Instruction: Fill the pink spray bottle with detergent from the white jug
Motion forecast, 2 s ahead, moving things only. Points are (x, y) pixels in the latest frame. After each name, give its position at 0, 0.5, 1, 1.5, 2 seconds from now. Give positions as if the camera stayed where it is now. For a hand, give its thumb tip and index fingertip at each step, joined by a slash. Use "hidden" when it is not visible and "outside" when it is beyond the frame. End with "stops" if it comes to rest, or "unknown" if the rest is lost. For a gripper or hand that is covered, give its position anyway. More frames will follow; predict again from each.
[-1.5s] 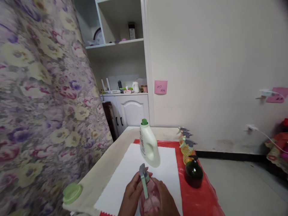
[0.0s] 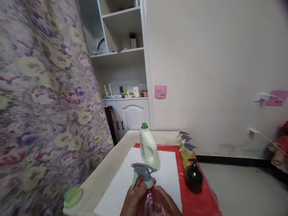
left hand: (146, 182)/(147, 177) (142, 183)/(151, 180) (146, 184)/(148, 178) (147, 184)/(148, 180) (148, 185)/(151, 182)
right hand: outside/(149, 193) outside/(148, 187) outside/(146, 190) outside/(148, 191) outside/(148, 186)

